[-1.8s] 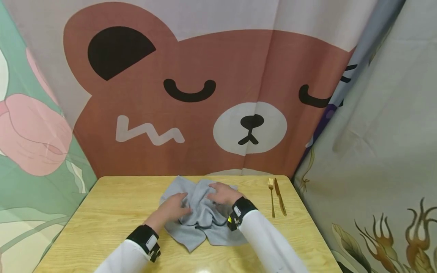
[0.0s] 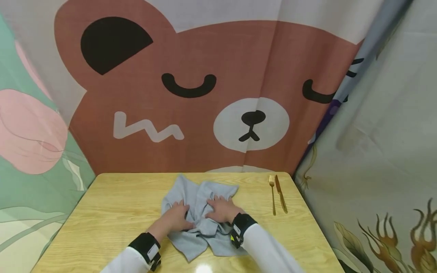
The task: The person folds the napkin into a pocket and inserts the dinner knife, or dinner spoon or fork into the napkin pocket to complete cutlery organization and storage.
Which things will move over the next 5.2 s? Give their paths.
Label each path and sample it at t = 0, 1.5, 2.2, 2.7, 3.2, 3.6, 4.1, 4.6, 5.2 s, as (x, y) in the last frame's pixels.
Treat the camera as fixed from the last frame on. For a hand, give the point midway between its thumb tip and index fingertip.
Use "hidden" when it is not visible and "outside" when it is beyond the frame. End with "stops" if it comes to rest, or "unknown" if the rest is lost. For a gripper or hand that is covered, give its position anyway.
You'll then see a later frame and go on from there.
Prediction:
gray cloth napkin: (202, 216) (209, 229) (211, 231) (209, 231) (209, 232) (209, 231) (209, 231) (209, 223) (209, 219)
left hand: (193, 216) (193, 231) (188, 232) (185, 230) (185, 228) (181, 218) (181, 211) (182, 203) (182, 197)
right hand: (207, 208) (219, 222) (229, 221) unknown

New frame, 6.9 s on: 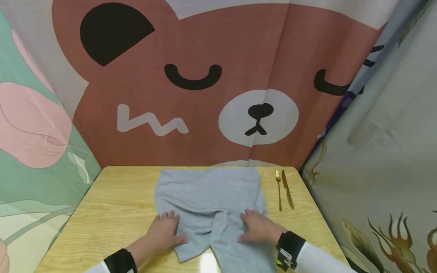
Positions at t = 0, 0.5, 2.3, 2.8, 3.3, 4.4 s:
left hand: (184, 229) (178, 232) (160, 265) unknown
right hand: (241, 228) (246, 229) (279, 218) (279, 220) (280, 218) (254, 208)

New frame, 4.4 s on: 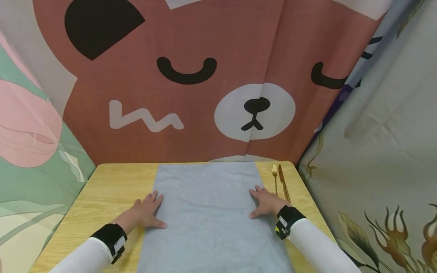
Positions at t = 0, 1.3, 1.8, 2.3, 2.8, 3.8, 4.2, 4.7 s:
right hand: (251, 203) (262, 165) (261, 164) (260, 162) (254, 163) (251, 157) (251, 156) (258, 148)

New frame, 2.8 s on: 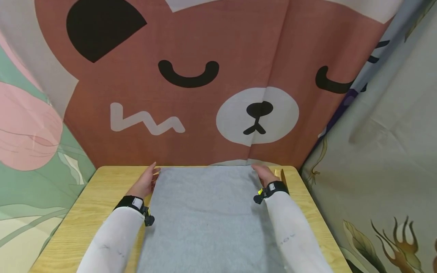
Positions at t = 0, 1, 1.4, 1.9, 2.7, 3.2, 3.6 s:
gray cloth napkin: (210, 214) (210, 213) (209, 213) (210, 212) (212, 207) (211, 201) (210, 194)
left hand: (159, 167) (164, 168) (163, 165) (161, 160) (155, 151) (150, 138) (145, 142)
right hand: (256, 167) (253, 160) (253, 160) (260, 151) (269, 146) (269, 138) (272, 141)

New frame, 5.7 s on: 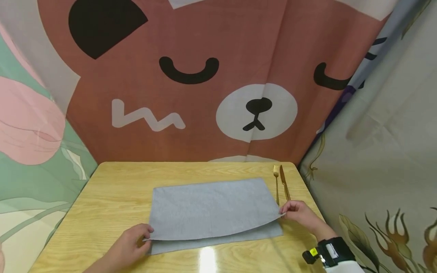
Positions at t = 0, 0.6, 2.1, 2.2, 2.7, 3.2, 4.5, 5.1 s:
left hand: (151, 243) (154, 255) (151, 255) (152, 255) (159, 240) (158, 235) (171, 224) (237, 224)
right hand: (285, 215) (280, 231) (282, 239) (282, 240) (268, 226) (265, 226) (266, 210) (271, 171)

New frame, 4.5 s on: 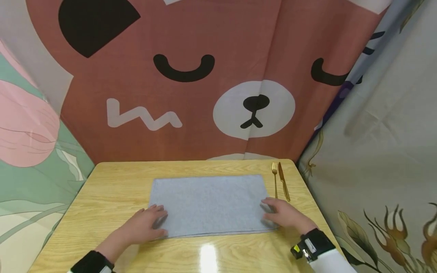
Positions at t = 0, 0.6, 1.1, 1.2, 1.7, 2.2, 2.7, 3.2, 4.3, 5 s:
gray cloth napkin: (210, 205) (210, 204) (210, 204) (210, 204) (210, 204) (209, 205) (209, 205) (209, 204) (216, 204) (230, 202)
left hand: (169, 224) (235, 223) (270, 234) (276, 239) (282, 236) (277, 233) (276, 226) (273, 227) (278, 225) (283, 217)
right hand: (264, 208) (269, 169) (264, 165) (263, 166) (259, 170) (259, 172) (261, 177) (261, 177) (268, 173) (277, 161)

